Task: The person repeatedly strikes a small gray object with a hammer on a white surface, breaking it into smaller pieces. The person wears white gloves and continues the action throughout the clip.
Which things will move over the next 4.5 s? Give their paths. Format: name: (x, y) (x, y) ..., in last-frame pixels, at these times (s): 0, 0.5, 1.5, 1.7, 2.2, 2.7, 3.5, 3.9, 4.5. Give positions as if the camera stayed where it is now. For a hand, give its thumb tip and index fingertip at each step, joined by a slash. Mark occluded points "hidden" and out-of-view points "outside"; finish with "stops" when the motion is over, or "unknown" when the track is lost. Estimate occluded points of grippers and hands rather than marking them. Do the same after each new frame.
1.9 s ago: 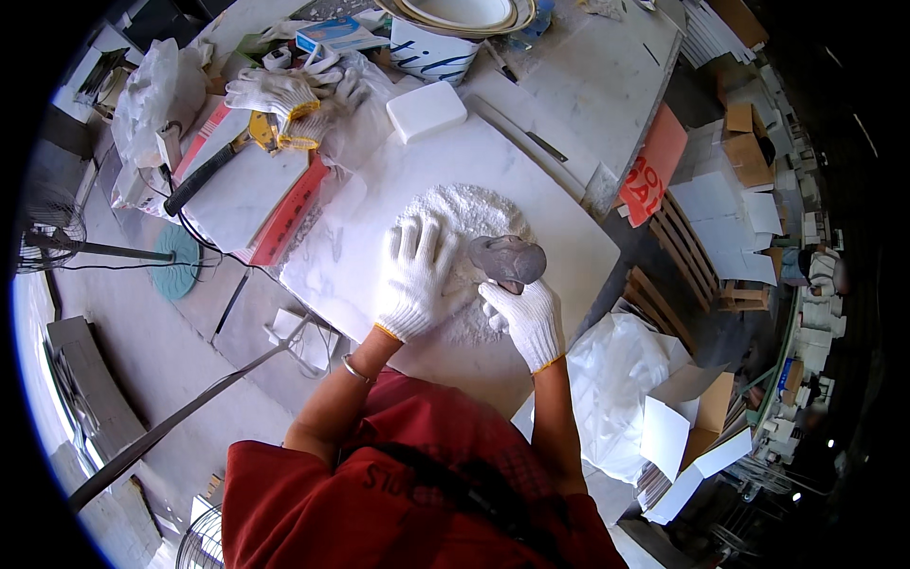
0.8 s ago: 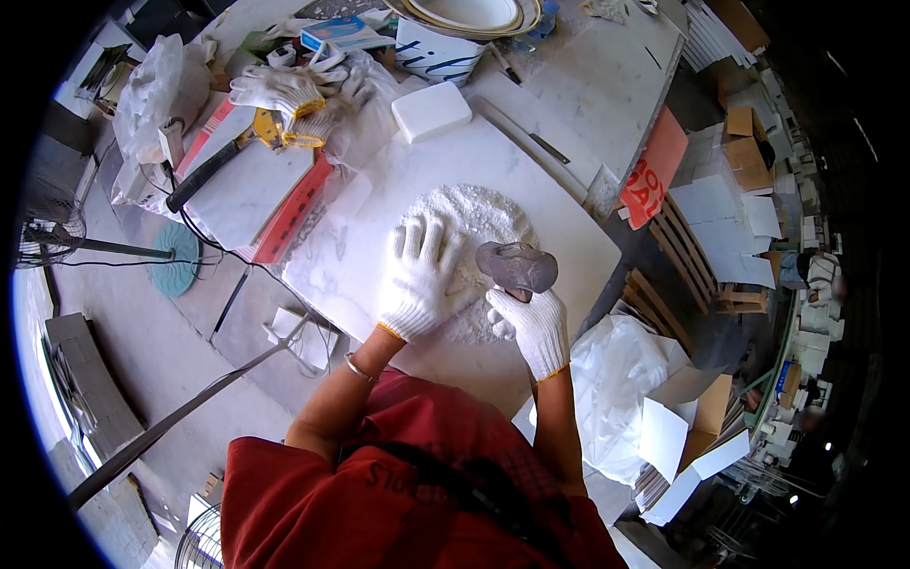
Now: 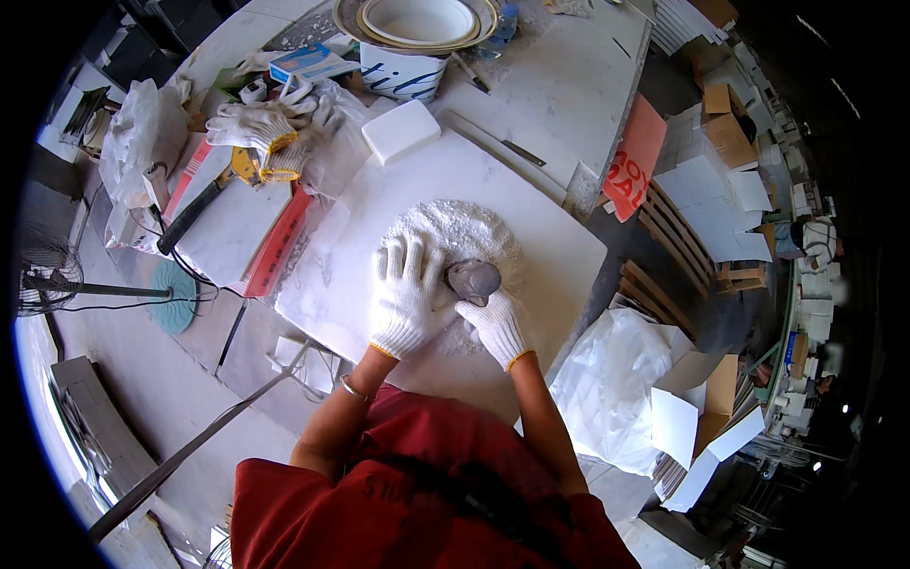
short sledgehammer with gray steel head: (473, 282) (467, 282) (485, 289) (474, 274) (464, 285) (448, 288) (441, 288) (437, 286) (439, 278)
left hand: (456, 299)/(442, 250) (452, 302)/(440, 251) (454, 304)/(440, 253) (454, 304)/(438, 252) (450, 301)/(436, 252) (458, 234)/(467, 197) (560, 253)/(575, 224) (493, 248)/(506, 231) (524, 239)/(532, 216)

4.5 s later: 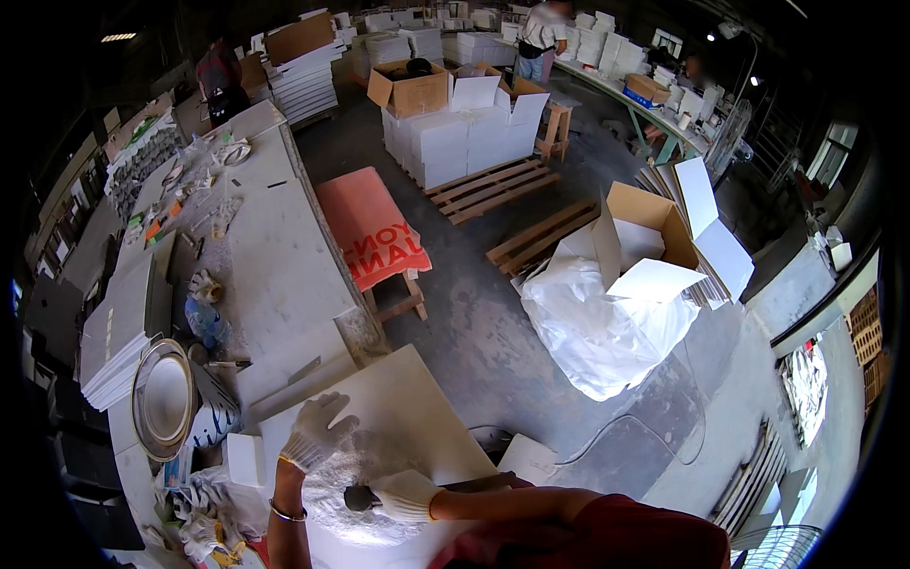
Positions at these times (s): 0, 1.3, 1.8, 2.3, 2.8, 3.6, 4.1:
short sledgehammer with gray steel head: (363, 498) (371, 497) (371, 496) (379, 475) (369, 474) (374, 480) (379, 477)
left hand: (358, 426)/(348, 403) (266, 458)/(271, 442) (280, 465)/(284, 448) (373, 510)/(325, 501) (374, 499)/(328, 489) (367, 499)/(329, 493) (363, 503)/(328, 493)

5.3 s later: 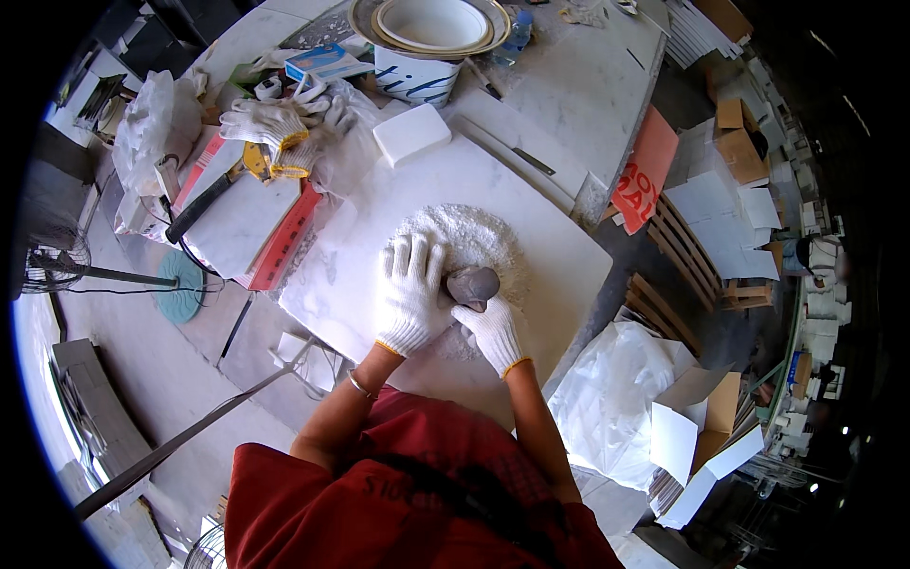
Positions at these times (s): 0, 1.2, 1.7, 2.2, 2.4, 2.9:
short sledgehammer with gray steel head: (473, 287) (485, 286) (486, 284) (476, 285) (508, 255) (502, 267)
left hand: (448, 290)/(441, 246) (453, 291)/(441, 247) (463, 297)/(443, 243) (453, 292)/(437, 245) (464, 299)/(442, 244) (467, 297)/(442, 245)
right hand: (455, 307)/(463, 296) (459, 305)/(467, 304) (462, 306)/(469, 302) (453, 305)/(460, 300) (479, 272)/(488, 266) (475, 293)/(484, 286)

